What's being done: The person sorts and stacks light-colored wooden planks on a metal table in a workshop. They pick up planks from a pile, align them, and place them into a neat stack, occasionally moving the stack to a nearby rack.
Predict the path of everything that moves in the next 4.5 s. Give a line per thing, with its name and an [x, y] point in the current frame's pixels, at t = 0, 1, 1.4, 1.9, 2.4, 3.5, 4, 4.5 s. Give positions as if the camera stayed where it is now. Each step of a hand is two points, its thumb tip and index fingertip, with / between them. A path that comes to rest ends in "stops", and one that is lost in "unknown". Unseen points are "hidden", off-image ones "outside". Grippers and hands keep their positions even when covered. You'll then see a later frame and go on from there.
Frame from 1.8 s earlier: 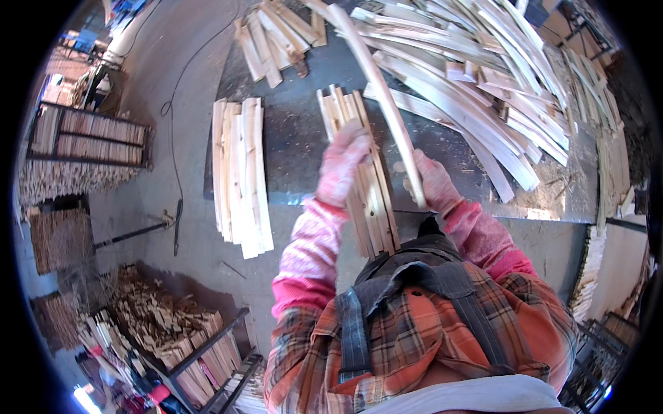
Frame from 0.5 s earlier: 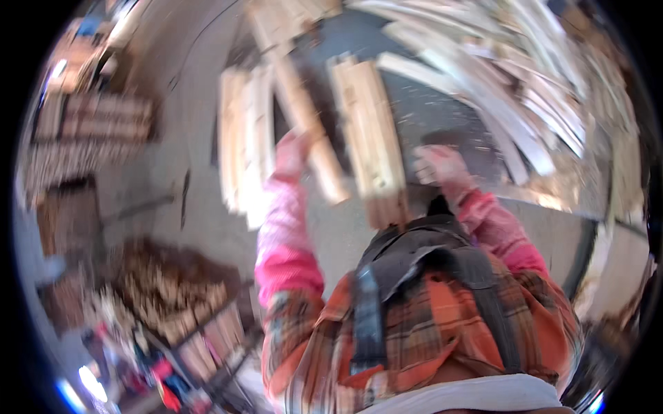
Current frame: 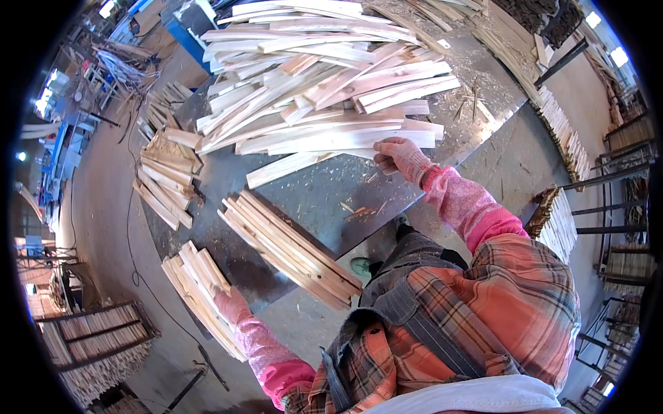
pale wooden plank: [215, 293] [238, 303] stops
wooden plank with brown streak: [347, 144] [413, 99] [333, 132] [295, 238] [295, 229] stops
whitish wooden plank: [409, 95] [409, 95] [404, 105] [404, 123] [347, 142] [341, 142] stops
tan wooden plank: hidden hidden hidden hidden hidden [356, 21] outside [374, 54]
left hand: [235, 286]/[219, 285] [420, 127]/[410, 123] [369, 167]/[363, 162] [314, 242]/[310, 250] [334, 198]/[312, 198] [321, 234]/[301, 238] [322, 245]/[294, 240] [316, 231]/[298, 229]
right hand: [380, 145]/[379, 149] [427, 122]/[419, 125] [437, 93]/[432, 86] [454, 117]/[445, 118] [418, 127]/[406, 128] [361, 50]/[350, 38] [358, 17]/[351, 11] [346, 44]/[333, 45]

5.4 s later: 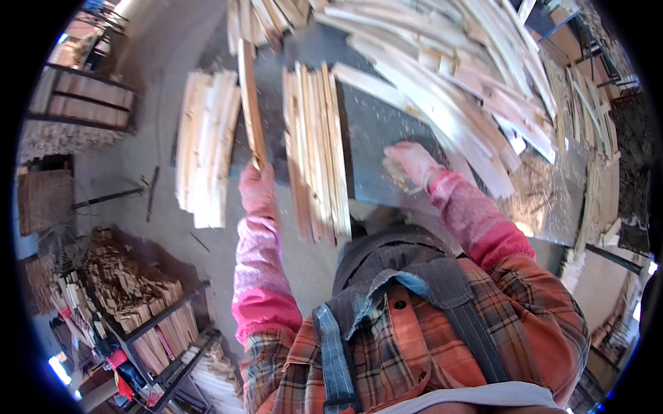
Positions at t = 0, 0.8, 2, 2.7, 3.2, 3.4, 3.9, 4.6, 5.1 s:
tan wooden plank: [250, 106] [288, 118] [314, 144] [314, 144] [314, 144] [314, 144] [314, 144] hidden hidden
cream wooden plank: hidden hidden [479, 31] [446, 62] [353, 62] [341, 93] [344, 117] [409, 113] hidden
pinkish tan wooden plank: hidden hidden [521, 17] [499, 12] [515, 28] [515, 33] [497, 16] [389, 42] [340, 110]
white plank with small knot: hidden hidden hidden hidden hidden hidden hidden [547, 50] [524, 33]
left hand: [271, 164]/[266, 165] [297, 156]/[287, 162] [495, 101]/[478, 79] [466, 114]/[460, 86] [375, 131]/[361, 138] [361, 145]/[349, 148] [347, 159]/[338, 139] [422, 77]/[412, 76] [357, 155]/[344, 151]
right hand: [389, 152]/[388, 154] [348, 142]/[355, 141] [514, 131]/[505, 118] [516, 73]/[525, 61] [533, 96]/[522, 93] [523, 105]/[520, 96] [506, 90]/[515, 75] [495, 98]/[493, 94] [542, 83]/[540, 75]

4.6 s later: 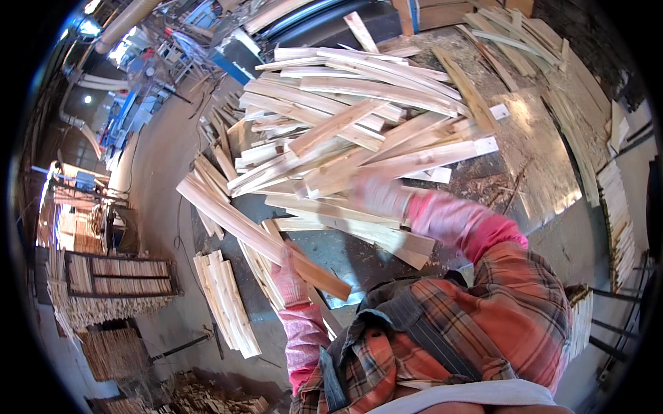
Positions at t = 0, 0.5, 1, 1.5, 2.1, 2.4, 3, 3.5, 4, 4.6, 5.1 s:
pinkish tan wooden plank: [259, 236] [290, 260] [302, 268] [302, 268] [302, 268] [302, 268] hidden hidden hidden hidden hidden
white plank with small knot: [383, 91] [365, 88] [304, 190] [258, 282] [245, 294] [243, 297] [246, 308] stops
rough cracked wooden plank: hidden hidden hidden hidden [304, 216] [307, 254] [284, 267] [271, 270] [247, 291] [239, 268] [521, 134]
left hand: [287, 246]/[290, 240] [313, 286]/[306, 286] [315, 236]/[307, 223] [267, 277]/[270, 271] [256, 308]/[255, 308] [249, 306]/[239, 302] [288, 277]/[292, 265] [269, 270]/[269, 261] [237, 290]/[246, 274] [245, 280]/[260, 263] [345, 257]/[352, 245]
right hand: [364, 197]/[365, 189] [423, 108]/[418, 101] [366, 219]/[364, 223] [343, 135]/[335, 134] [358, 274]/[358, 267] [331, 295]/[332, 292] [312, 297]/[313, 294] [322, 284]/[319, 287] [315, 324]/[302, 302] [310, 306]/[309, 287] [526, 201]/[526, 201]

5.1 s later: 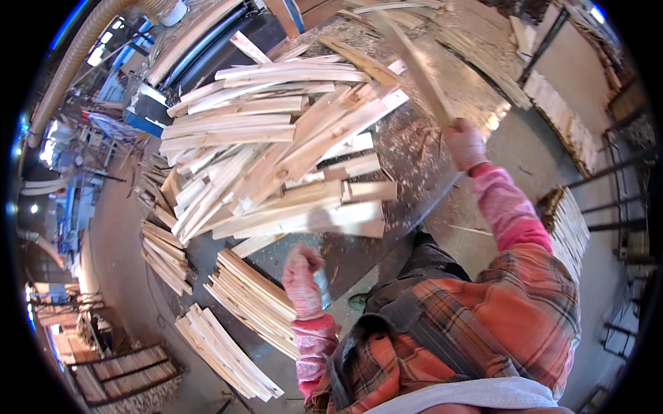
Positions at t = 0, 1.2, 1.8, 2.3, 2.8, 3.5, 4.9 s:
light brown wooden plank: hidden [339, 215] [349, 289] [343, 295] [329, 288] [293, 301] hidden
pale pinkish wooden plank: hidden [356, 139] [345, 155] [320, 283] [318, 288] [294, 289] [260, 302]
left hand: [299, 257]/[302, 244] [420, 215]/[409, 215] [349, 277]/[338, 276] [329, 292]/[327, 276] [323, 275]/[325, 278] [288, 341]/[288, 346] [269, 292]/[250, 285]
right hand: [452, 126]/[454, 127] [380, 137]/[363, 124] [368, 158]/[347, 140] [399, 251]/[369, 235] [384, 295]/[359, 270] [329, 319]/[321, 289] [296, 319]/[293, 302]

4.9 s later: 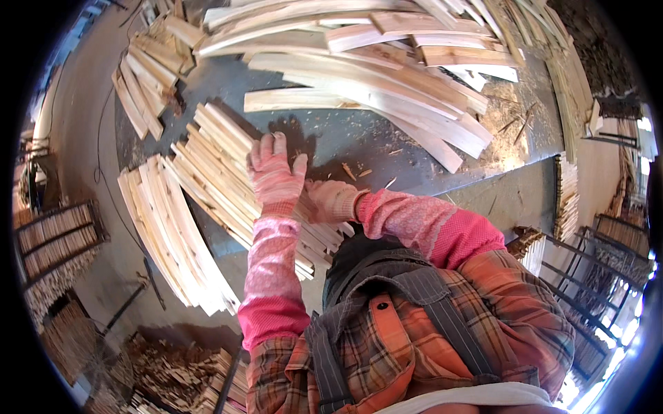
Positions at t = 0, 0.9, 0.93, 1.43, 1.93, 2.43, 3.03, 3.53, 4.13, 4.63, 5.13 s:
pale plank with dark knot: [388, 103] [374, 137] [373, 142] [343, 152] [295, 158] [297, 144] [280, 162] [280, 162] hidden hidden hidden
wide tan wooden plank: hidden hidden hidden [317, 123] [317, 123] [317, 123] [295, 99] [311, 159] [293, 140] [279, 170] [279, 170]
long cream wooden plank: hidden hidden hidden hidden hidden hidden hidden hidden [310, 110] [286, 103] [300, 131]
left hand: [291, 161]/[270, 141] [298, 172]/[288, 157] [297, 172]/[287, 157] [332, 174]/[323, 164] [321, 180]/[327, 169] [313, 169]/[289, 160] [319, 184]/[295, 161] [317, 183]/[294, 162] [314, 172]/[288, 154] [317, 181]/[281, 161] [313, 176]/[282, 159]
right hand: [315, 214]/[315, 189] [446, 189]/[430, 182] [452, 194]/[426, 192] [423, 213]/[398, 220] [374, 248]/[378, 206] [366, 215]/[355, 197] [363, 148]/[369, 117] [388, 182]/[365, 186] [361, 192]/[350, 181] [362, 155]/[359, 119] [363, 172]/[352, 172]

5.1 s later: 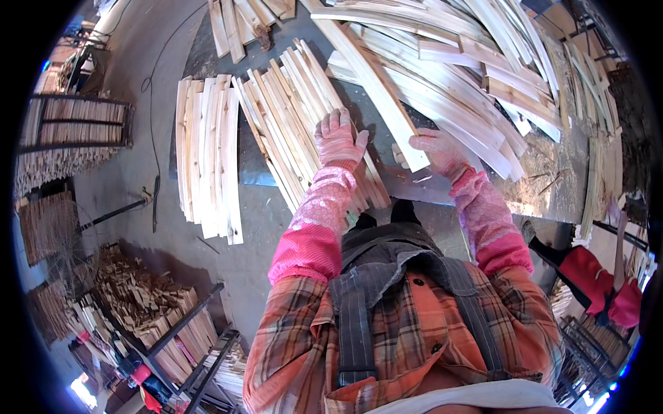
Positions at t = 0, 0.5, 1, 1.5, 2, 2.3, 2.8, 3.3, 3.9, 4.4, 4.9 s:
long cream wooden plank: [375, 88] [358, 114] [353, 114] hidden hidden hidden hidden hidden hidden hidden hidden
white wooden plank: [435, 101] [435, 101] [435, 102] [373, 84] [373, 107] [373, 107] hidden hidden hidden hidden hidden
white wooden plank: hidden hidden hidden [452, 110] [438, 104] [436, 109] [426, 113] [413, 111] [378, 109] [357, 112] [357, 112]
left hand: [365, 134]/[345, 109] [375, 112]/[360, 87] [367, 122]/[357, 99] [368, 101]/[345, 80] [371, 114]/[353, 84] [367, 117]/[347, 88] [370, 120]/[351, 90] [370, 119]/[350, 89] [368, 109]/[350, 85] [374, 105]/[362, 78] [372, 110]/[360, 81]
right hand: [414, 141]/[403, 140] [393, 156]/[386, 172] [471, 135]/[475, 108] [403, 150]/[400, 138] [498, 156]/[513, 137] [496, 170]/[505, 154] [478, 181]/[481, 174] [465, 182]/[467, 174] [421, 160]/[415, 163] [447, 131]/[450, 126] [477, 147]/[473, 139]

